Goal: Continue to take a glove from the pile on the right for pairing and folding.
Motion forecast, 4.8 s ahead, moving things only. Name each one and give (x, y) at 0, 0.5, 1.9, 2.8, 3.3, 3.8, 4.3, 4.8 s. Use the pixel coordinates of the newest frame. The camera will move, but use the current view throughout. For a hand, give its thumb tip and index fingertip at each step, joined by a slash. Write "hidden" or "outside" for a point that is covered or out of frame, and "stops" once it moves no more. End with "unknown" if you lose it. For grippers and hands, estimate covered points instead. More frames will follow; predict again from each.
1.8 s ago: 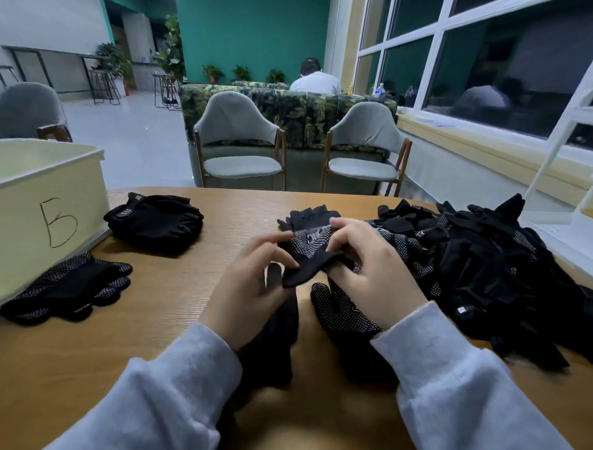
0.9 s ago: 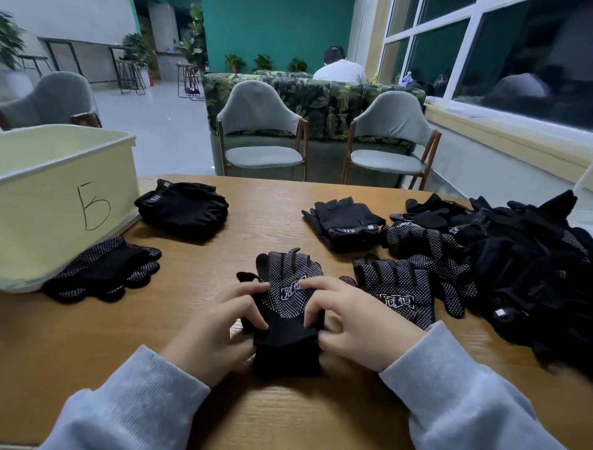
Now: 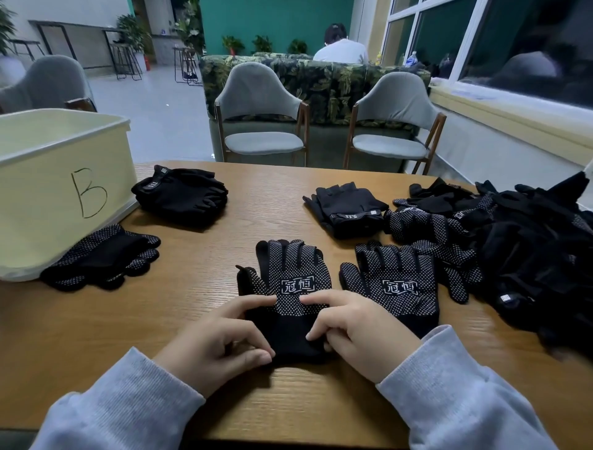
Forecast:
black dotted glove with white logo: (289, 302) (289, 304) (290, 306) (288, 301) (289, 301) (288, 294) (291, 277) (284, 273)
black knit glove with dotted palm: hidden hidden hidden hidden hidden hidden (292, 291) (283, 266)
left hand: (275, 360)/(278, 357) (266, 274)/(280, 257) (265, 246)/(264, 232) (243, 275)/(242, 267) (268, 310)/(271, 300) (246, 328)/(259, 322) (244, 322)/(280, 295) (251, 294)/(274, 264)
right hand: (322, 331)/(306, 344) (312, 264)/(291, 249) (314, 243)/(307, 224) (308, 281)/(298, 263) (316, 340)/(289, 307) (324, 319)/(303, 306) (316, 294)/(335, 292) (295, 283)/(290, 259)

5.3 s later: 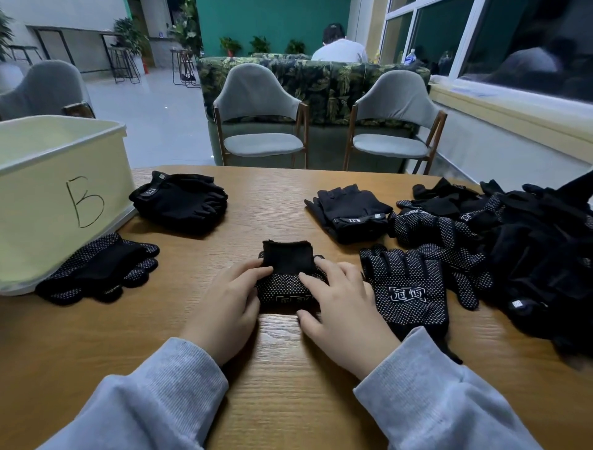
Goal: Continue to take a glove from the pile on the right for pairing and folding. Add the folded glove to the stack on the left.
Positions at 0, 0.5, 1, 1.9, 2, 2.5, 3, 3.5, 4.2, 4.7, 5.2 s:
black dotted glove with white logo: (288, 280) (285, 282) (267, 272) (238, 334) (236, 333) (200, 311) (159, 280) (141, 284) (112, 266) stops
black knit glove with dotted palm: (288, 275) (285, 276) (267, 269) (236, 324) (233, 324) (194, 302) (151, 270) (135, 275) (106, 256) stops
left hand: (253, 287)/(272, 263) (264, 297)/(269, 287) (257, 281)/(259, 258) (209, 286)/(215, 293) (197, 297)/(207, 301) (137, 308)/(166, 261) (86, 267)/(116, 235) (81, 258)/(99, 246) (157, 252)/(170, 237) (255, 252)/(255, 237) (305, 276)/(306, 254)
right hand: (294, 300)/(293, 260) (299, 296)/(283, 273) (265, 287)/(268, 285) (220, 295)/(235, 231) (212, 297)/(222, 236) (172, 288)/(167, 227) (141, 245)/(128, 231) (114, 245)/(118, 226) (176, 269)/(201, 220) (291, 266)/(319, 213) (363, 260)/(379, 217)

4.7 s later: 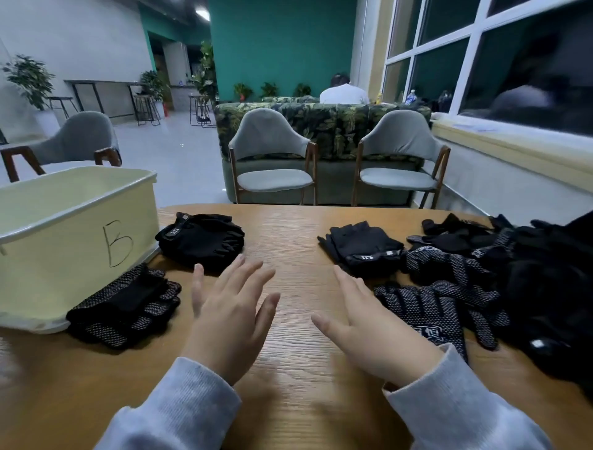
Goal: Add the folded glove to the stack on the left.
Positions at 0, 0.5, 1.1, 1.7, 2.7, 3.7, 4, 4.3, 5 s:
black knit glove with dotted palm: (445, 266) (445, 266) (431, 264) (436, 266) (428, 272) (425, 282) (424, 282) (425, 287) (423, 300)
left hand: (275, 292)/(274, 276) (322, 315)/(323, 292) (330, 324)/(331, 301) (340, 327)/(338, 308) (340, 335)/(338, 312) (338, 328)/(336, 312) (337, 332)/(335, 315) (338, 337)/(337, 317) (342, 334)/(339, 309)
right hand: (310, 306)/(334, 253) (379, 299)/(391, 256) (446, 265)/(442, 255) (463, 255)/(464, 259) (444, 263)/(443, 252) (448, 285)/(455, 263) (452, 288)/(440, 278) (446, 297)/(428, 285) (454, 287)/(448, 281)

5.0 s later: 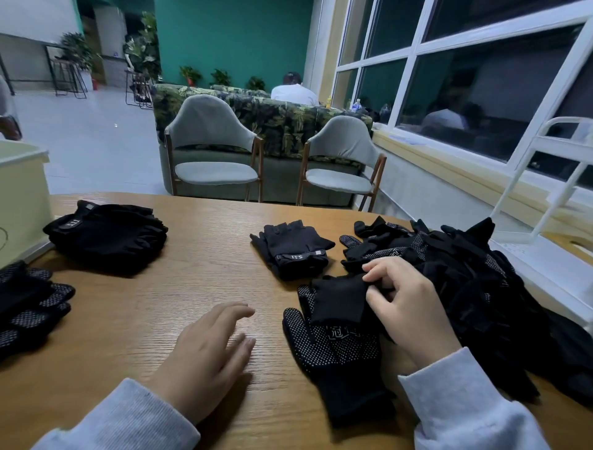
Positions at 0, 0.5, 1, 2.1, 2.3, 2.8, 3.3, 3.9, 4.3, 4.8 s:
black knit glove with dotted palm: (345, 300) (344, 278) (361, 287) (209, 312) (212, 332) (209, 367) stops
black dotted glove with white logo: (341, 353) (341, 353) (341, 353) (341, 353) (341, 353) (341, 353) (341, 353) (335, 364) (337, 358) (342, 360)
left hand: (257, 339)/(258, 312) (277, 355)/(280, 312) (290, 355)/(298, 320) (218, 346)/(211, 341) (203, 364)/(215, 365) (186, 403)/(213, 394) (235, 392)/(259, 365) (250, 423)/(269, 388) (304, 379)/(318, 315) (304, 354)/(318, 341)
right hand: (371, 287)/(364, 282) (364, 282)/(362, 285) (364, 286)/(365, 285) (244, 339)/(253, 333) (250, 356)/(250, 351) (256, 377)/(236, 377) (314, 385)/(306, 340) (347, 394)/(338, 390) (357, 359)/(333, 341) (347, 351)/(341, 335)

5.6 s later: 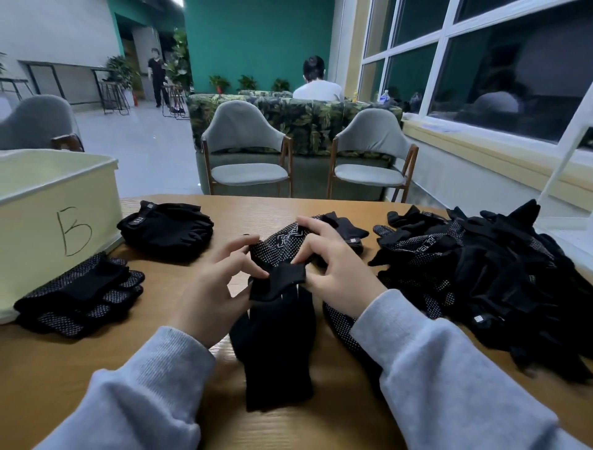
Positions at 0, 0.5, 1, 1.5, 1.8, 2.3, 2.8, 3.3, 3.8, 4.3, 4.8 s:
black dotted glove with white logo: (283, 260) (274, 316) (274, 339) (275, 340) (274, 343) (273, 339) (280, 337) stops
left hand: (261, 284)/(266, 278) (254, 346)/(259, 343) (241, 382)/(251, 381) (258, 397)/(260, 390) (254, 365)/(266, 332) (238, 306)/(258, 288) (273, 279)/(270, 269) (269, 283)/(270, 270) (281, 289)/(285, 280) (283, 291)/(278, 274) (289, 334)/(291, 294)
right hand: (296, 271)/(296, 268) (298, 326)/(287, 327) (308, 362)/(288, 368) (312, 353)/(290, 367) (321, 345)/(287, 354) (300, 292)/(288, 277) (282, 276)/(293, 255) (291, 280)/(273, 265) (291, 282)/(289, 275) (304, 284)/(303, 282) (307, 277)/(297, 277)

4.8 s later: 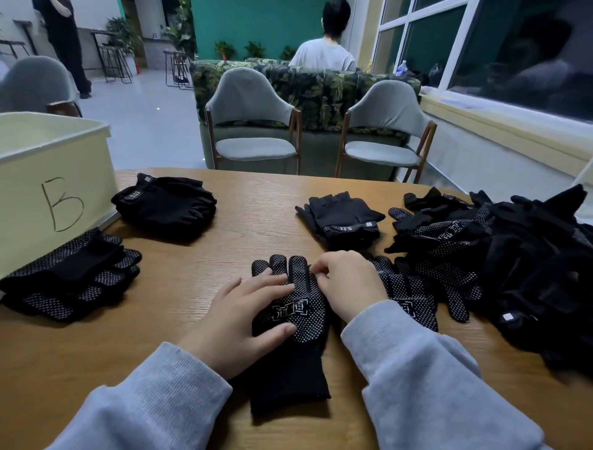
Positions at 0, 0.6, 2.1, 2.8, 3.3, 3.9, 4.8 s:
black knit glove with dotted palm: hidden hidden hidden (283, 308) (284, 279) (280, 287) (219, 312)
black dotted glove with white logo: (291, 332) (284, 330) (283, 329) (285, 293) (284, 287) (280, 292) (222, 319)
left hand: (299, 331)/(301, 283) (283, 409)/(281, 377) (275, 403)/(274, 372) (256, 350)/(259, 347) (251, 295)/(278, 273) (256, 295)/(259, 284) (203, 291)/(203, 255)
right hand: (318, 263)/(306, 262) (317, 369)/(291, 343) (317, 380)/(330, 379) (313, 335)/(294, 315) (303, 299)/(292, 263) (301, 296)/(292, 269) (223, 326)/(224, 303)

